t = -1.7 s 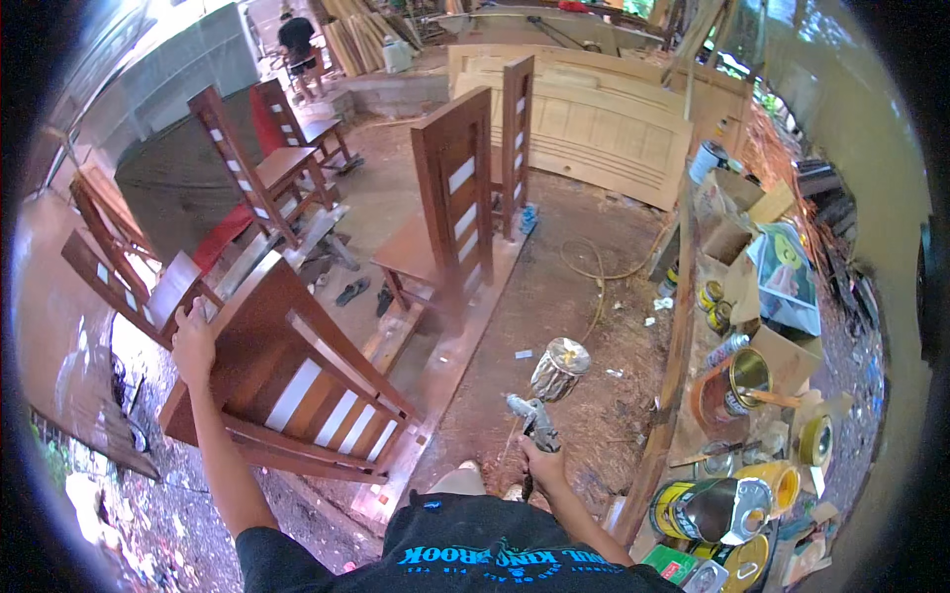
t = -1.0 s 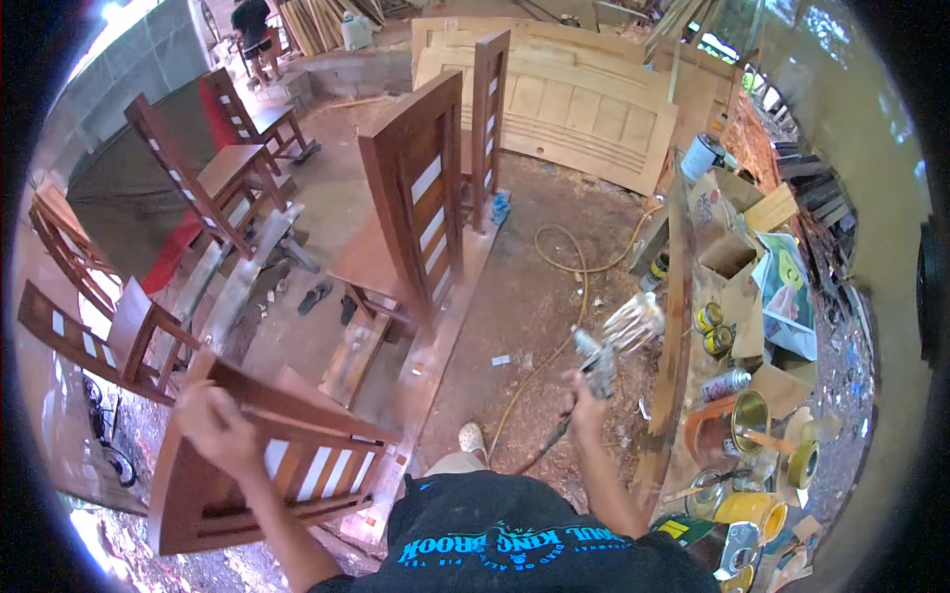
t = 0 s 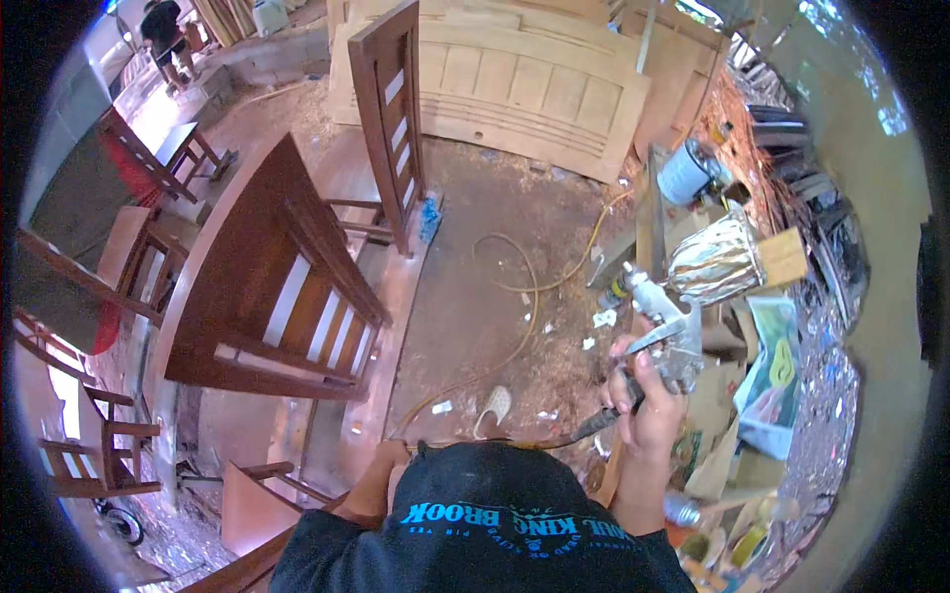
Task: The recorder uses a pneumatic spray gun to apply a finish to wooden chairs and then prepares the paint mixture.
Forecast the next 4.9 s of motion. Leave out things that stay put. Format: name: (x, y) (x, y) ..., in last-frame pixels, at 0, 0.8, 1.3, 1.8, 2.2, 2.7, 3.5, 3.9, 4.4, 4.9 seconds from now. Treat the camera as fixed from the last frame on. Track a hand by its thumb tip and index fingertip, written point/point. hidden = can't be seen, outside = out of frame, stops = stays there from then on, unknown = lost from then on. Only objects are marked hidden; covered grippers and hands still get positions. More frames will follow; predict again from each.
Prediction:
metal spray gun with paint cup: (680, 308) (624, 86) (519, 52) (473, 55) (477, 100) (485, 76) (458, 63) (467, 77) (458, 113) (449, 121)
yellow air hose: (497, 442) (507, 219) (489, 188) (491, 168) (485, 205) (485, 197) (500, 175) (503, 181) (511, 194) (518, 198)
left hand: (411, 448)/(405, 443) (447, 300)/(443, 302) (463, 285)/(456, 293) (495, 296)/(495, 314) (462, 325)/(458, 344) (465, 319)/(458, 334) (488, 310)/(483, 324) (497, 305)/(495, 320) (489, 299)/(484, 314) (512, 300)/(507, 315)
right hand: (643, 352)/(643, 315) (612, 98)/(601, 98) (524, 65)/(517, 73) (476, 66)/(474, 76) (474, 109)/(475, 120) (491, 85)/(485, 97) (471, 71)/(465, 75) (479, 82)/(476, 90) (472, 116)/(474, 128) (460, 122)/(467, 136)

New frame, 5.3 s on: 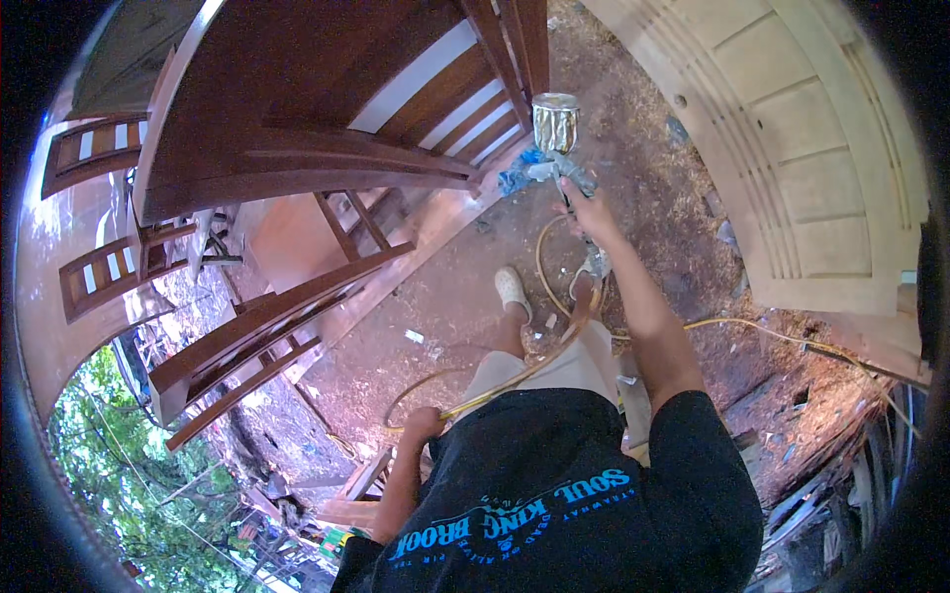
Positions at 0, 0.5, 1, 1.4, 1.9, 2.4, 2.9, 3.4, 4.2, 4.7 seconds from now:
metal spray gun with paint cup: (557, 156) (571, 155) (565, 150) (572, 153) (629, 156) (865, 148) hidden hidden hidden hidden
yellow air hose: (502, 388) (504, 389) (519, 384) (517, 382) (506, 376) (519, 308) (550, 191) (594, 93) outside outside
left hand: (448, 415)/(439, 414) (453, 412)/(442, 411) (449, 410)/(447, 406) (445, 406)/(443, 403) (448, 382)/(441, 380) (462, 298)/(454, 296) (471, 320)/(464, 321) (596, 268)/(597, 277) outside/(562, 3) outside
right hand: (564, 176)/(567, 192) (576, 177)/(579, 204) (580, 182)/(577, 194) (584, 180)/(586, 202) (629, 188)/(622, 208) (852, 174)/(838, 172) (816, 9)/(812, 9) unknown

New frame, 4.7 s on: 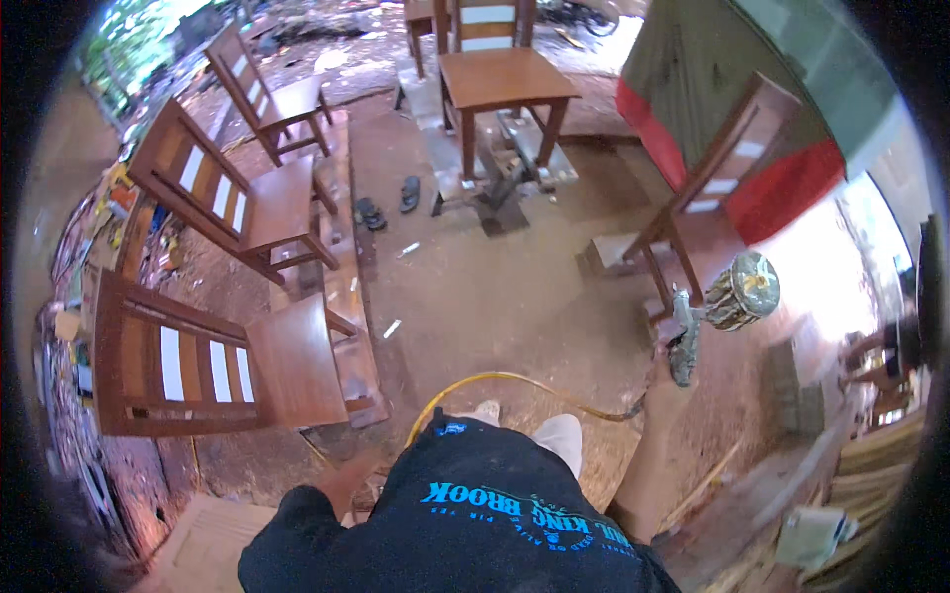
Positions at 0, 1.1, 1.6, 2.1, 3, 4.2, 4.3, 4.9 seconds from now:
metal spray gun with paint cup: (701, 319) (691, 152) (703, 154) (662, 106) (593, 15) (583, 25) (582, 26) (585, 44)
yellow air hose: (482, 377) (620, 287) (623, 268) (598, 189) (562, 154) (644, 124) (643, 123) (674, 150)
left hand: (391, 463)/(386, 465) (672, 351)/(655, 356) (663, 303)/(655, 314) (585, 261)/(588, 274) (561, 268)/(559, 272) (633, 183)/(635, 188) (633, 182)/(635, 187) (639, 164)/(640, 169)
right hand: (659, 343)/(663, 340) (680, 177)/(677, 176) (689, 182)/(688, 175) (655, 127)/(655, 118) (596, 29)/(595, 27) (594, 29)/(587, 27) (594, 30)/(588, 28) (595, 44)/(587, 43)

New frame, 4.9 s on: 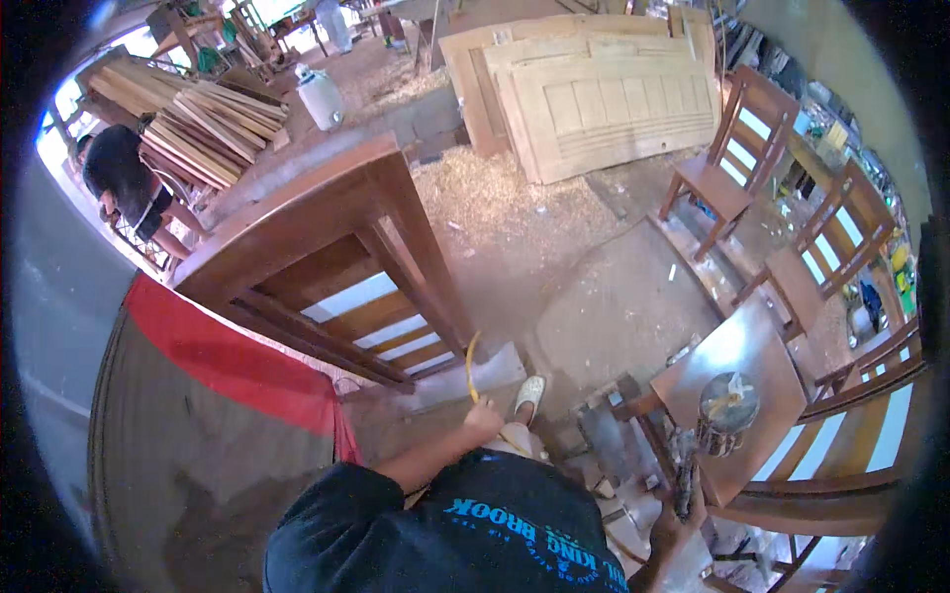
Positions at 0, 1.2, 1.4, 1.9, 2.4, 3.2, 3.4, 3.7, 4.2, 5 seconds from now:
metal spray gun with paint cup: (699, 446) (694, 497) (659, 503) (566, 492) (581, 524) outside outside hidden hidden hidden
yellow air hose: (472, 371) (496, 467) (478, 484) (501, 536) (496, 550) outside outside outside outside outside
left hand: (493, 422)/(489, 419) (486, 446)/(486, 439) (471, 466)/(471, 460) (414, 500)/(414, 493) (413, 479)/(411, 473) (449, 531)/(446, 521) (471, 564)/(468, 555) outside outside outside
right hand: (674, 485)/(692, 463) (663, 538)/(688, 521) (637, 544)/(661, 521) (553, 541)/(570, 517) (554, 575)/(581, 563) outside outside unknown

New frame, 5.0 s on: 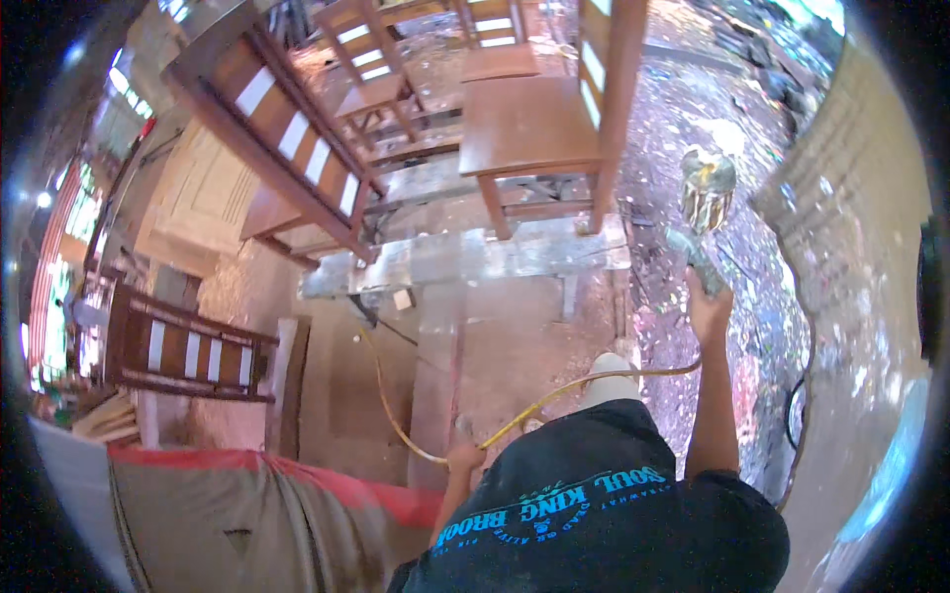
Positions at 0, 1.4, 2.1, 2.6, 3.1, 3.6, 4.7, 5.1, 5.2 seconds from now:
metal spray gun with paint cup: (698, 234) (735, 108) (678, 125) (686, 150) (679, 155) (672, 185) (674, 194) stops
yellow air hose: (554, 393) (672, 275) (673, 275) (664, 278) (651, 285) (615, 331) (620, 334) stops
left hand: (485, 446)/(477, 448) (555, 378)/(536, 381) (558, 379)/(534, 391) (555, 377)/(533, 386) (563, 367)/(548, 369) (567, 369)/(558, 371) stops
right hand: (688, 268)/(691, 265) (735, 125)/(730, 133) (687, 139)/(686, 148) (693, 159)/(692, 166) (685, 167)/(683, 175) (677, 200)/(676, 197) (682, 211)/(684, 214) stops

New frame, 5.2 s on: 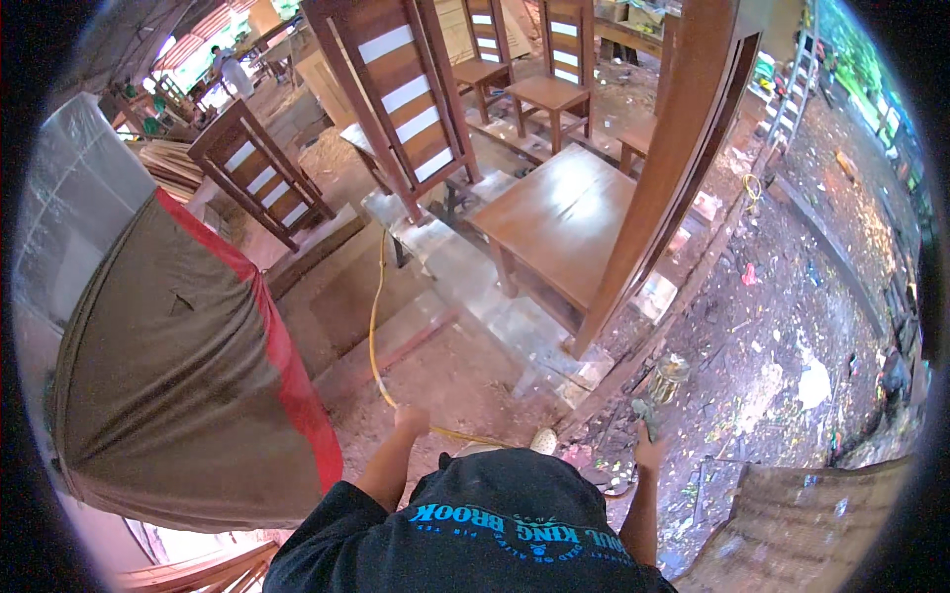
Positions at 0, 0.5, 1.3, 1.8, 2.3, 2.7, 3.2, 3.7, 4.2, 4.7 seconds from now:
metal spray gun with paint cup: (653, 402) (655, 398) (640, 404) (663, 362) (697, 329) (699, 315) (677, 346) (714, 329) (748, 324) (695, 393)
yellow air hose: (475, 439) (475, 438) (471, 441) (511, 445) (531, 432) (531, 431) (518, 443) (522, 427) (545, 419) (370, 364)
left hand: (422, 422)/(421, 416) (425, 422)/(422, 415) (419, 424)/(416, 420) (425, 420)/(419, 411) (428, 413)/(422, 407) (430, 415)/(421, 409) (426, 416)/(423, 411) (414, 404)/(409, 392) (421, 411)/(414, 397) (425, 412)/(417, 398)
right hand: (642, 423)/(643, 422) (640, 415)/(647, 413) (628, 418)/(636, 418) (658, 378)/(659, 380) (688, 339)/(685, 350) (690, 321)/(690, 340) (670, 358)/(676, 361) (702, 343)/(698, 349) (729, 337)/(724, 340) (679, 405)/(682, 403)

